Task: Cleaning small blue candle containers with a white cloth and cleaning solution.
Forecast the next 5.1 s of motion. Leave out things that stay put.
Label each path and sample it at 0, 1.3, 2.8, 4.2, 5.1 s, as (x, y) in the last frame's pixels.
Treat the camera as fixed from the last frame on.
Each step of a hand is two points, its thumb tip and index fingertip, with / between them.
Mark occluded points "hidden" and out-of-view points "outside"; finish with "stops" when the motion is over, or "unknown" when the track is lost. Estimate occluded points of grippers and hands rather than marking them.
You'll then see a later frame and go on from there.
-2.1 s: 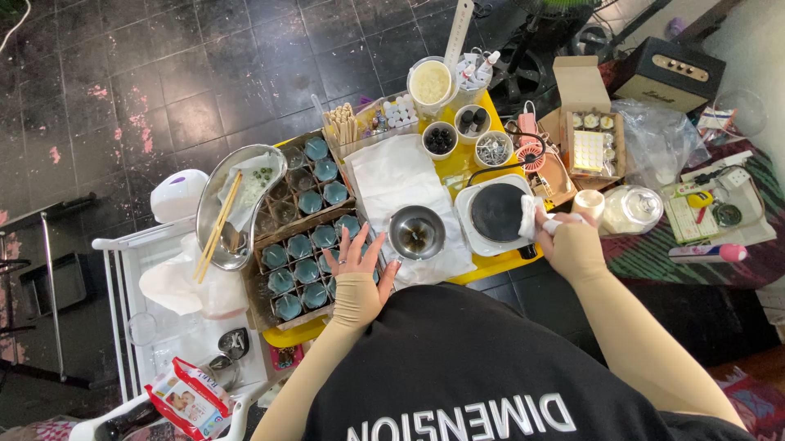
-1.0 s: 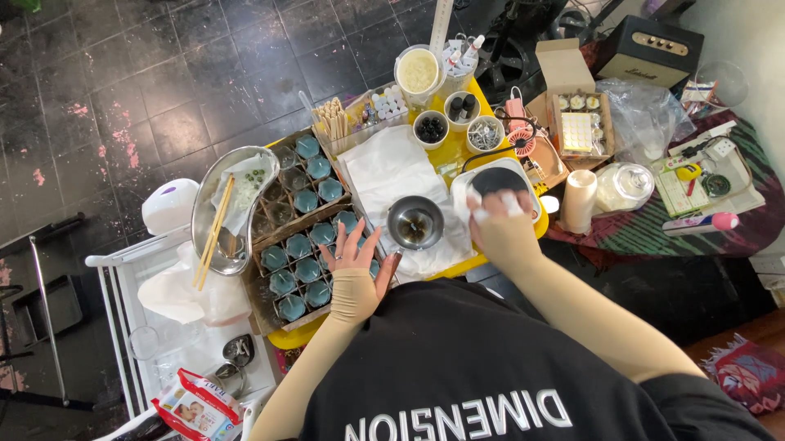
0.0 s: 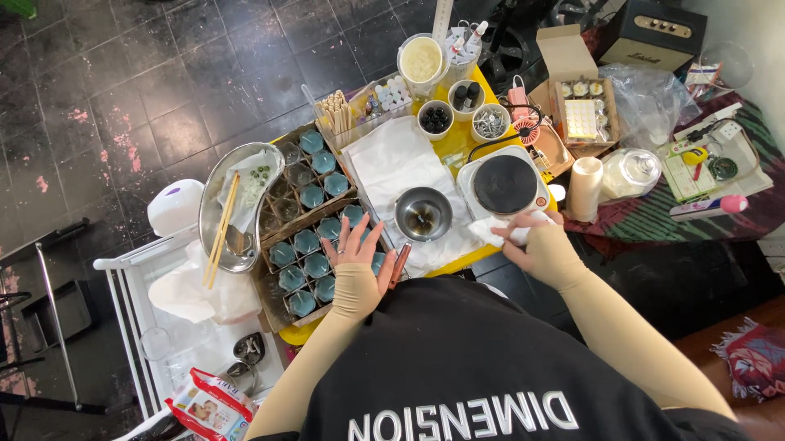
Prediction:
small crumpled white wipe: (494, 229) (398, 237) (421, 246) (350, 295) (350, 295)
left hand: (392, 254)/(382, 226) (373, 245)/(380, 244) (413, 238)/(393, 208) (353, 250)/(353, 241) (314, 282)/(315, 273)
right hand: (505, 248)/(497, 235) (420, 226)/(409, 226) (420, 239)/(420, 233) (472, 243)/(478, 235) (406, 274)/(389, 270)

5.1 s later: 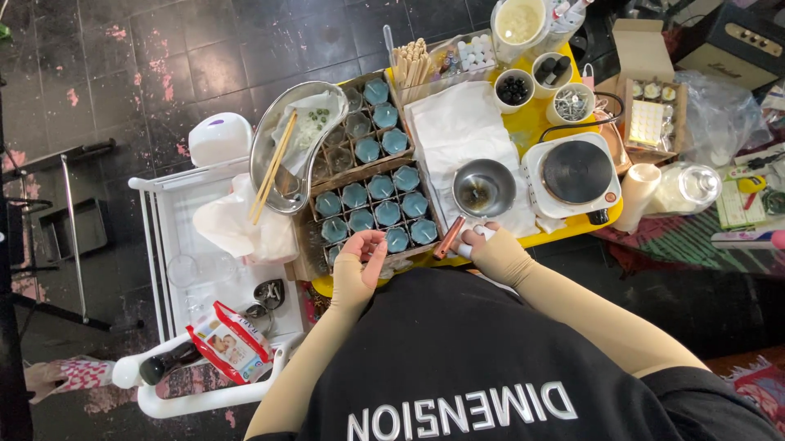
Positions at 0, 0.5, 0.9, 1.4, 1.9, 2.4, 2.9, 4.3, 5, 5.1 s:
thin metal stirring spoon: hidden (510, 224) (608, 139) (589, 85) (579, 99) (585, 101) (571, 108) (584, 109) (574, 110) (582, 105)
left hand: (384, 246)/(384, 237) (402, 236)/(401, 228) (434, 210)/(433, 204) (448, 211)/(447, 205) (451, 211)/(448, 203) (451, 209)/(448, 204) stops
right hand: (469, 255)/(453, 247) (540, 234)/(540, 236) (669, 125)/(684, 121) (595, 78)/(606, 70) (592, 86)/(602, 79) (615, 83)/(625, 78) (591, 93)/(604, 88) (612, 91)/(623, 89) (601, 90)/(610, 88) (611, 84)/(621, 82)

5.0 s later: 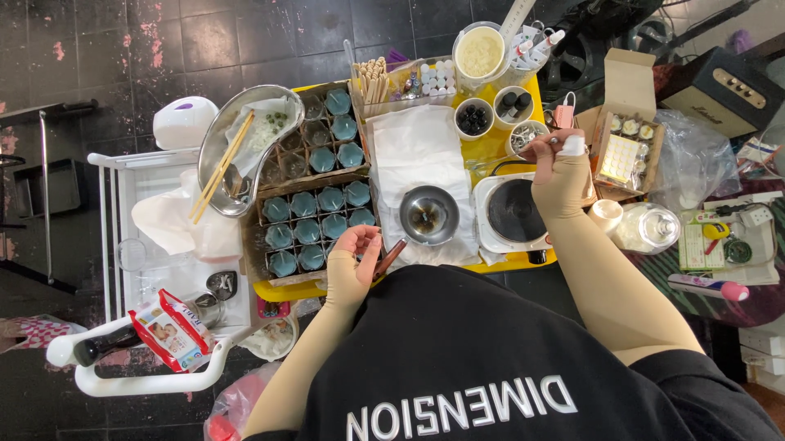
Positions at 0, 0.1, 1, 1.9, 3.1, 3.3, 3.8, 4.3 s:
thin metal stirring spoon: (510, 157) (518, 153) (514, 159) (515, 154) (535, 146) (517, 153) (521, 153) (519, 167)
right hand: (537, 142)/(545, 140) (546, 136)/(555, 136) (543, 133)/(554, 130) (540, 131)/(547, 132) (565, 125)/(574, 125) (545, 132)/(554, 131) (557, 132)/(565, 132) (589, 154)/(593, 154)

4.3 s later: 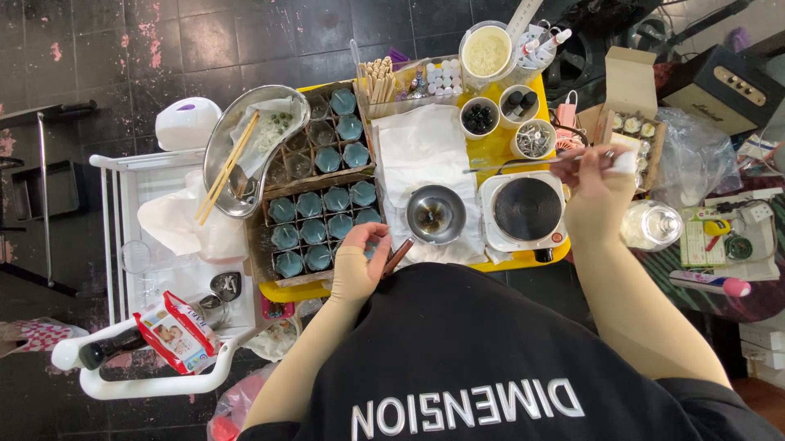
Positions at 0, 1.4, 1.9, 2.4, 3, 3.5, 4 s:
thin metal stirring spoon: (521, 164) (490, 275) (510, 251) (493, 248) (445, 266) (454, 255) (454, 255)
left hand: (387, 240)/(385, 230) (403, 247)/(396, 250) (406, 249)/(401, 249) (407, 257)/(395, 258) (351, 225)/(346, 217) (351, 112)/(327, 93) (359, 118)/(324, 106)
right hand: (592, 150)/(596, 151) (520, 298)/(517, 303) (560, 265)/(566, 267) (535, 273)/(545, 277) (456, 288)/(444, 276) (489, 293)/(492, 284) (541, 281)/(546, 275)

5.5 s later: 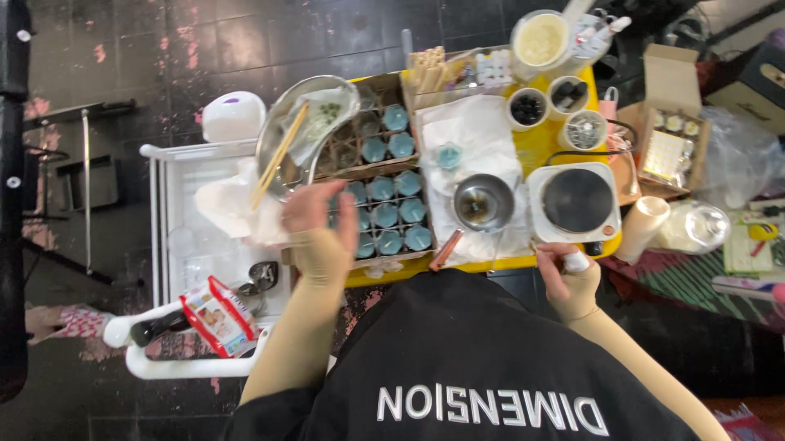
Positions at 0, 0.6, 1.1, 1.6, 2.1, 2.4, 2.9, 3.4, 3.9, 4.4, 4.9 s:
white cloth sheet: (228, 203) (209, 199) (374, 250) (491, 253) (500, 224) (502, 224) (509, 231) (492, 251) (496, 222) (493, 217) (521, 236)
left hand: (346, 196)/(337, 184) (176, 197)/(174, 196) (387, 210)/(398, 208) (467, 239)/(458, 182) (462, 198)/(441, 157) (478, 223)/(446, 154) (430, 217)/(461, 218) (465, 210)/(494, 217) (476, 165)/(505, 151) (480, 206)/(484, 181) (486, 223)/(513, 223)
right hand: (542, 256)/(542, 251) (492, 241)/(494, 236) (427, 283)/(440, 175) (529, 204)/(515, 203) (548, 177)/(533, 196) (542, 189)/(535, 182) (565, 212)/(561, 210) (548, 188)/(503, 184) (503, 222)/(494, 215) (517, 214)/(515, 209) (539, 206)/(534, 205)

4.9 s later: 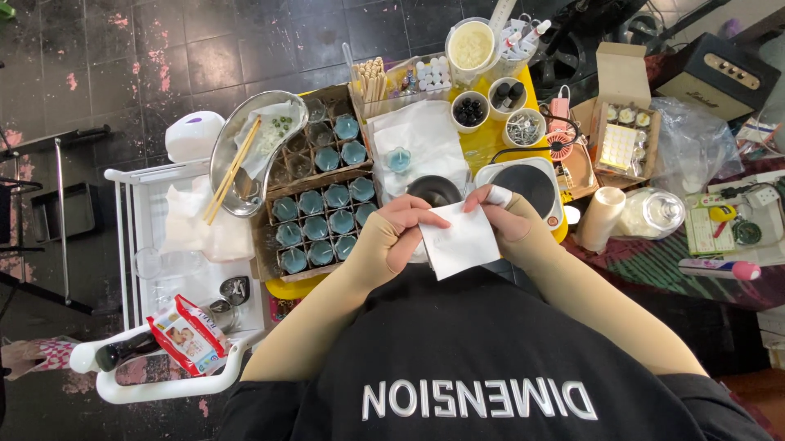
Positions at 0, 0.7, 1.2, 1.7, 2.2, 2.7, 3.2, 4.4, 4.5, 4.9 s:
white cloth sheet: (459, 239) (552, 187) (602, 143) (607, 117) (605, 122) (573, 154) (476, 163) stops
white spray bottle: (572, 214) (572, 214) (556, 197) (571, 204) (637, 205) outside (512, 218) (484, 221) stops
left hand: (418, 229)/(443, 228) (545, 191)/(555, 175) (598, 154)/(598, 127) (602, 129)/(597, 106) (588, 142)/(594, 107) (563, 169)/(572, 136) (459, 185)/(471, 143) (440, 194)/(460, 146) (442, 196)/(461, 150) (447, 196)/(465, 147)
right hand: (477, 208)/(472, 208) (630, 201)/(627, 191) (537, 203)/(582, 187) (561, 199)/(595, 189) (623, 210)/(666, 199) outside (492, 246)/(491, 207) (467, 246)/(465, 221) (469, 246)/(466, 222) (474, 244)/(470, 213)

